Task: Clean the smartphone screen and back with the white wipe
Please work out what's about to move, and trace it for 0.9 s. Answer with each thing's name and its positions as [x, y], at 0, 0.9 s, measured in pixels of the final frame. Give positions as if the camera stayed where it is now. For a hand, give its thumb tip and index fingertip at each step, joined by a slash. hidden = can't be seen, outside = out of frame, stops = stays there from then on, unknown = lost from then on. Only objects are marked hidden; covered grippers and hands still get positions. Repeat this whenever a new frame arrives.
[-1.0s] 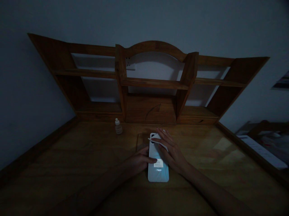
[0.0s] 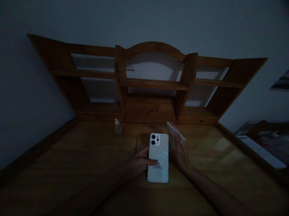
white wipe: [176, 133] [169, 135]
right hand: [175, 137]/[172, 126] [169, 138]/[164, 129]

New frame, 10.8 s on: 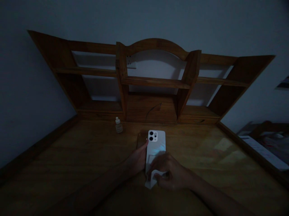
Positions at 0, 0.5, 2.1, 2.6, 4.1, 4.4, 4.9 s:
white wipe: [154, 178] [159, 179] [176, 135] [172, 134] [165, 134] [163, 135] [159, 136]
right hand: [154, 179]/[158, 184] [160, 181]/[168, 181] [183, 130]/[177, 133] [178, 131]/[172, 134] [168, 138]/[163, 136] [166, 140]/[161, 131] [161, 145]/[156, 134]

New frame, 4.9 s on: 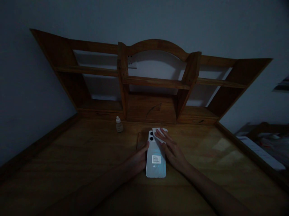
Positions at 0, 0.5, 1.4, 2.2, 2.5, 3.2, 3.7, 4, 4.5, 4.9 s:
white wipe: [159, 135] [156, 138] [153, 159] [152, 149] [150, 149] [154, 146] [155, 148] [157, 148] [158, 142] [157, 144]
left hand: [152, 141]/[158, 141] [150, 142]/[157, 143] [149, 141]/[155, 153] [150, 142]/[158, 144] [149, 141]/[156, 143] [147, 139]/[156, 139] stops
right hand: [161, 144]/[157, 134] [160, 147]/[153, 140] [156, 159]/[151, 167] [158, 153]/[151, 152] [156, 154]/[147, 150] [154, 156]/[152, 142] [155, 159]/[150, 144] [154, 156]/[151, 142] [157, 152]/[154, 136] [156, 153]/[152, 138]

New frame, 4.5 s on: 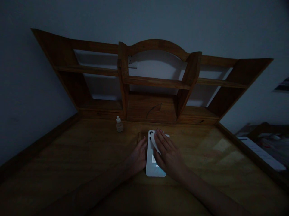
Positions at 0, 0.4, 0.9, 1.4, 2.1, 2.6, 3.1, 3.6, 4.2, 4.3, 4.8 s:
right hand: [157, 151]/[154, 136] [156, 152]/[152, 138] [157, 154]/[152, 137] [157, 153]/[152, 138] [158, 150]/[155, 134] [157, 153]/[150, 138] [157, 153]/[151, 139] [158, 153]/[150, 140] stops

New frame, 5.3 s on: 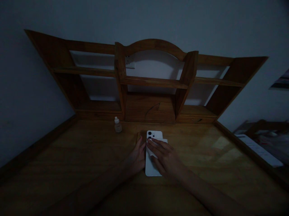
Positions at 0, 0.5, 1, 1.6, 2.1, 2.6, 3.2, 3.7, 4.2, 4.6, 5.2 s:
white wipe: [156, 147] [156, 148] [156, 149] [155, 150] [154, 156] [154, 165] [158, 171] [162, 169] [175, 137] [164, 136] [165, 141]
left hand: [144, 138]/[154, 140] [144, 137]/[155, 140] [144, 138]/[155, 140] [144, 137]/[155, 140] [143, 137]/[155, 140] [146, 139]/[154, 140] [147, 139]/[155, 141] [150, 141]/[156, 145] [149, 141]/[158, 144] [149, 140]/[157, 141] [150, 140]/[158, 141]
right hand: [153, 157]/[147, 145] [153, 157]/[147, 145] [153, 157]/[146, 146] [153, 159]/[146, 148] [154, 165]/[143, 155] [156, 173]/[146, 173] [155, 177]/[155, 182] [161, 176]/[170, 173] [179, 136]/[172, 138] [165, 140]/[159, 132] [165, 142]/[158, 136]

